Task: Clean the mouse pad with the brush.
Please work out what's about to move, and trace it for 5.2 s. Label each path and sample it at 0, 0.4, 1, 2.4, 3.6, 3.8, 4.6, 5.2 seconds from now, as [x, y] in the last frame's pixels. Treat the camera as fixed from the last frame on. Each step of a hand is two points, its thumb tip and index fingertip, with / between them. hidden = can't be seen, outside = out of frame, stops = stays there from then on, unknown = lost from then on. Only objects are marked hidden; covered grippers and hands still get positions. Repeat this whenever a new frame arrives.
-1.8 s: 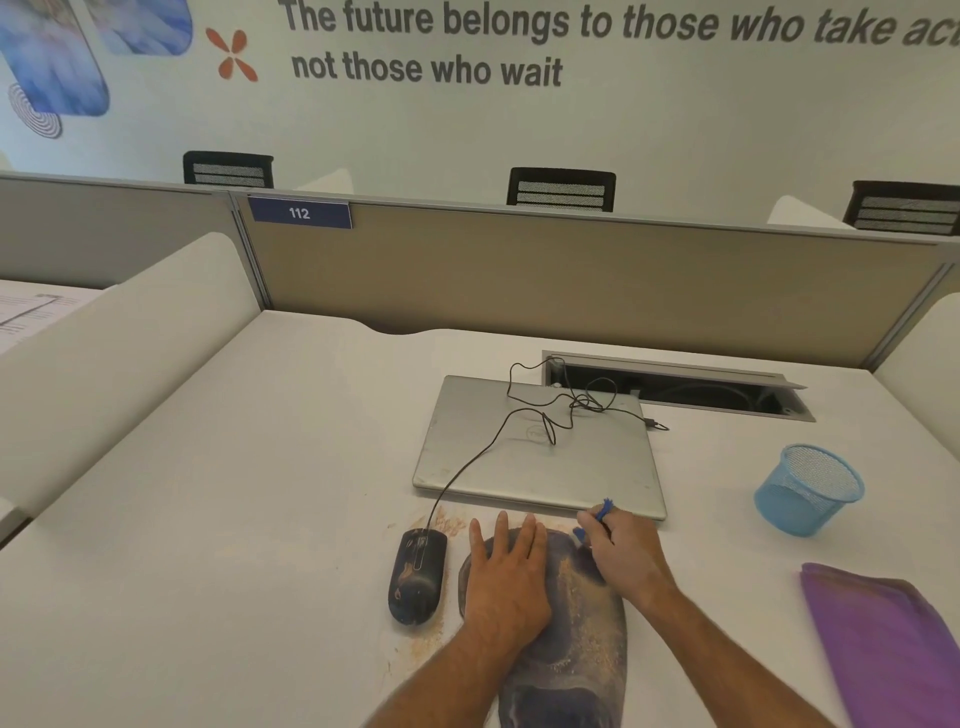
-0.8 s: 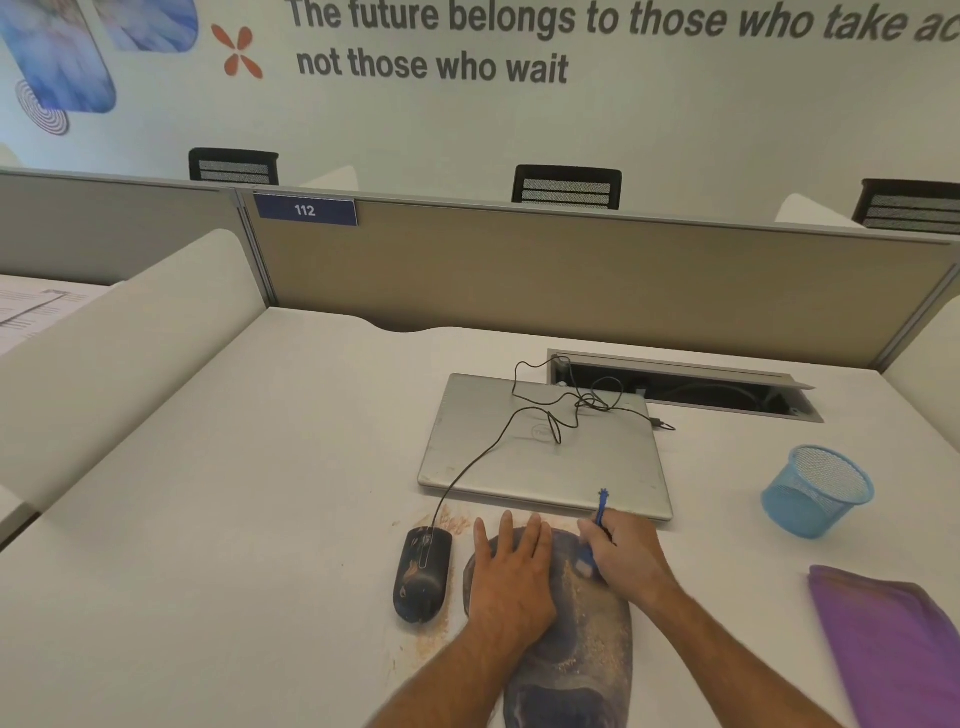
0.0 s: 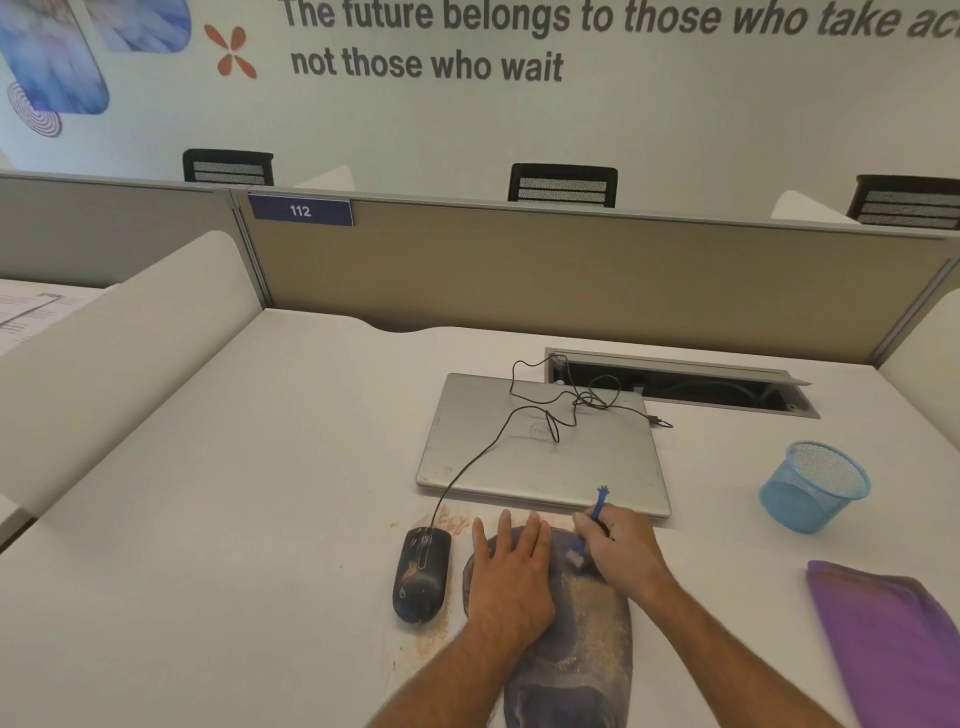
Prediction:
small blue brush: [590, 524] [588, 526] [589, 557] [603, 555] [635, 544] [638, 551] [641, 559] [638, 562]
left hand: [541, 569]/[543, 511] [541, 571]/[542, 512] [549, 576]/[543, 513] [550, 582]/[553, 520] [570, 569]/[552, 519] stops
right hand: [574, 516]/[577, 544] [570, 526]/[570, 549] [578, 548]/[578, 569] [593, 544]/[596, 575] [622, 537]/[619, 557] [624, 551]/[624, 575] [630, 558]/[629, 584] [627, 558]/[625, 584]

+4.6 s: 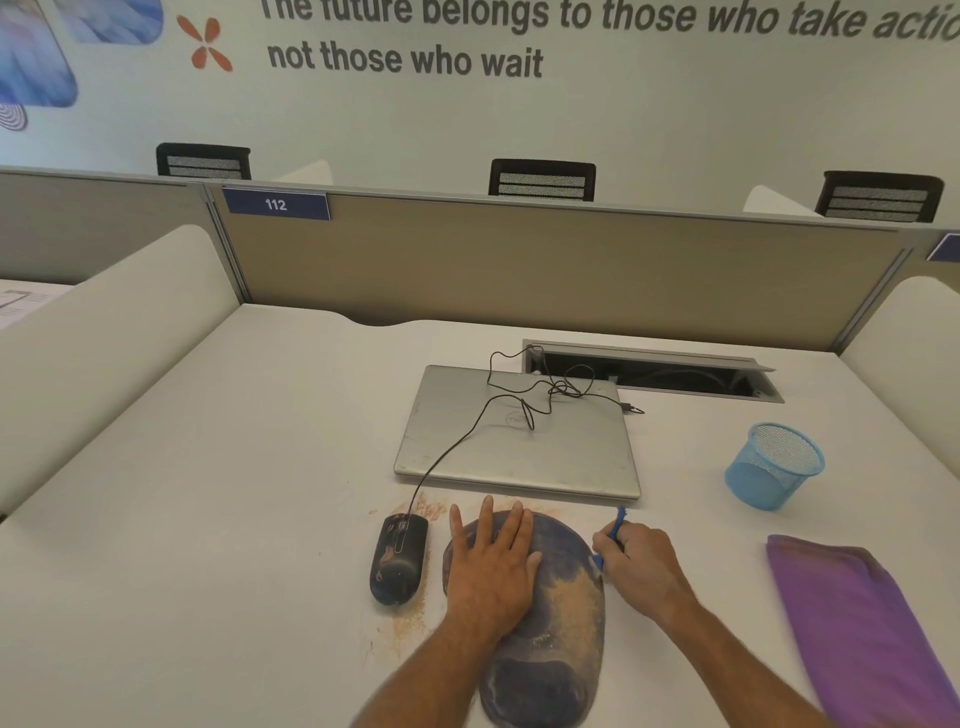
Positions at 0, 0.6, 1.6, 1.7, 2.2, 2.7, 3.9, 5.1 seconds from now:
small blue brush: [610, 537] [607, 540] [597, 541] [592, 544] [587, 548] [580, 551] [576, 555] [570, 555]
right hand: [600, 537]/[599, 561] [597, 536]/[595, 561] [586, 536]/[587, 564] [582, 542]/[585, 571] [575, 546]/[578, 575] [569, 548]/[573, 579] [562, 549]/[568, 580] [555, 552]/[562, 585]

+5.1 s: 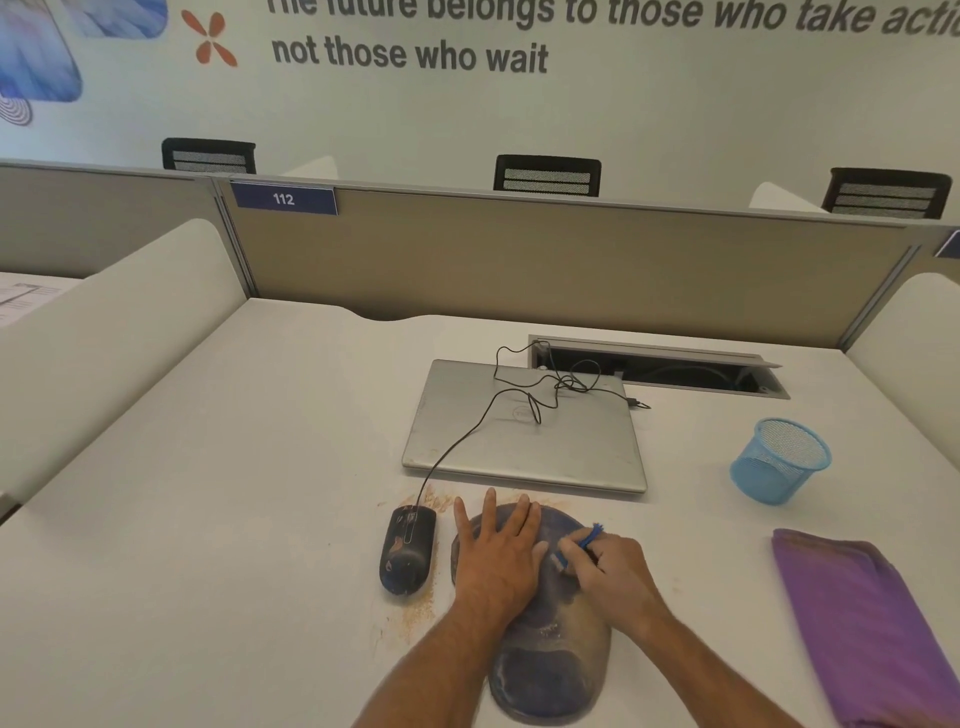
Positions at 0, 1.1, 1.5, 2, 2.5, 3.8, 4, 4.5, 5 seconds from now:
small blue brush: [578, 546] [626, 549] [621, 561] [627, 553] [613, 561] [609, 566] [605, 572] stops
right hand: [563, 544]/[570, 576] [618, 552]/[618, 585] [617, 556]/[618, 586] [618, 551]/[613, 580] [608, 554]/[607, 589] [598, 563]/[599, 599] [597, 567]/[598, 604] [594, 563]/[596, 601] [588, 568]/[591, 602]

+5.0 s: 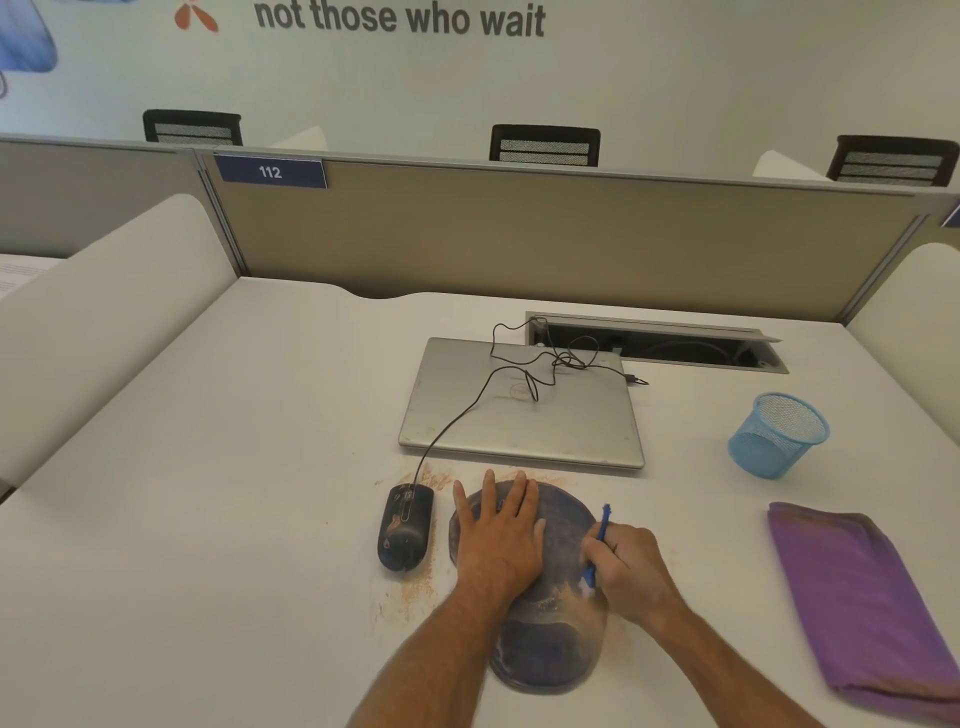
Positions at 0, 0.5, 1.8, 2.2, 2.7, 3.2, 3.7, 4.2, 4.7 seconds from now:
small blue brush: [597, 546] [599, 536] [579, 570] [569, 564] [565, 565] [574, 565] [636, 566] [624, 561] [622, 562]
right hand: [585, 542]/[588, 576] [587, 534]/[586, 567] [561, 563]/[572, 594] [556, 561]/[567, 592] [548, 567]/[555, 594] [557, 568]/[563, 588] [626, 560]/[626, 593] [615, 558]/[616, 594] [612, 554]/[610, 588]

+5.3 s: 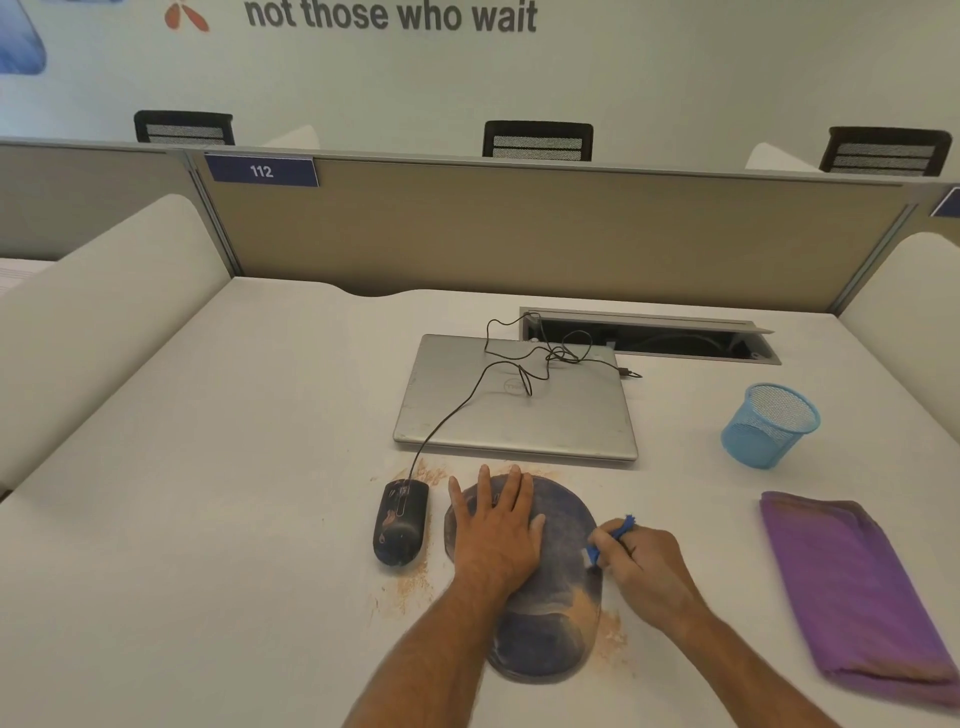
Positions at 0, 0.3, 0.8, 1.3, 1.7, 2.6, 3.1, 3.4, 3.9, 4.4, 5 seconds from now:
small blue brush: [609, 540] [603, 560] [601, 552] [597, 555] [603, 561] [597, 560] [616, 575] [613, 591] [603, 600] [597, 569] [571, 575]
right hand: [597, 543]/[598, 577] [594, 552]/[595, 585] [592, 547]/[595, 584] [590, 548]/[594, 587] [589, 553]/[596, 592] [588, 559]/[596, 597] [606, 570]/[619, 617] [603, 582]/[622, 628] [592, 592]/[609, 636] [579, 568]/[585, 600] [557, 578]/[572, 605]

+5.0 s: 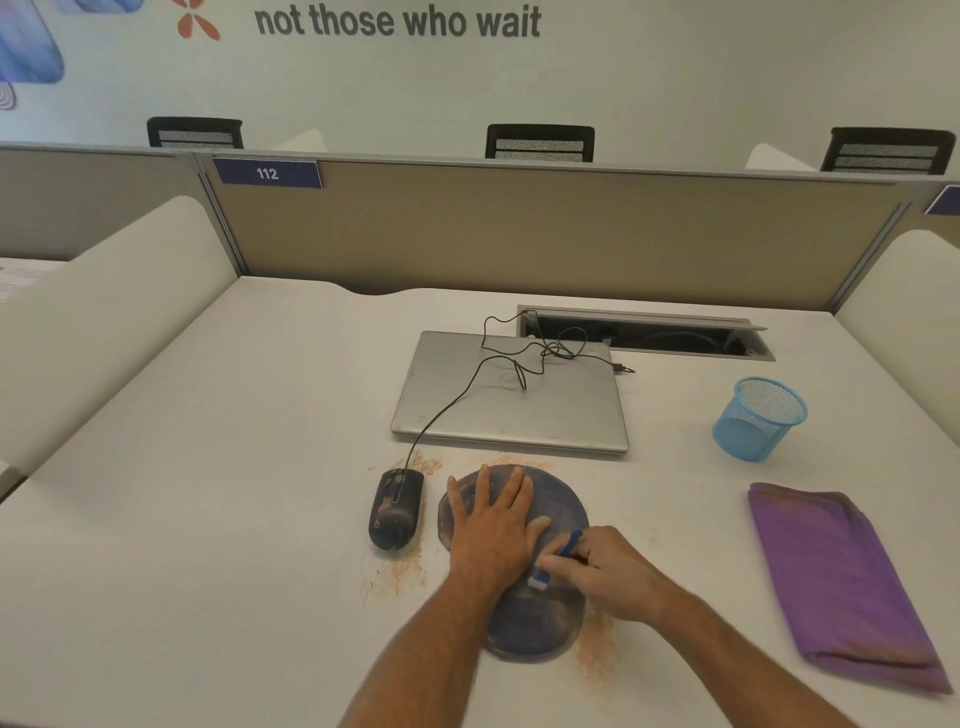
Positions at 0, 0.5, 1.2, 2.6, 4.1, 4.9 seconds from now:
small blue brush: [558, 558] [571, 569] [586, 633] [605, 590] [589, 592] [694, 484]
left hand: [543, 512]/[526, 470] [542, 513]/[527, 471] [544, 512]/[525, 469] [543, 511]/[525, 469] [544, 514]/[527, 471] [587, 505]/[568, 457]
right hand: [545, 562]/[559, 587] [551, 568]/[567, 589] [567, 638]/[560, 639] [593, 596]/[591, 622] [567, 591]/[560, 598] [679, 479]/[669, 492]

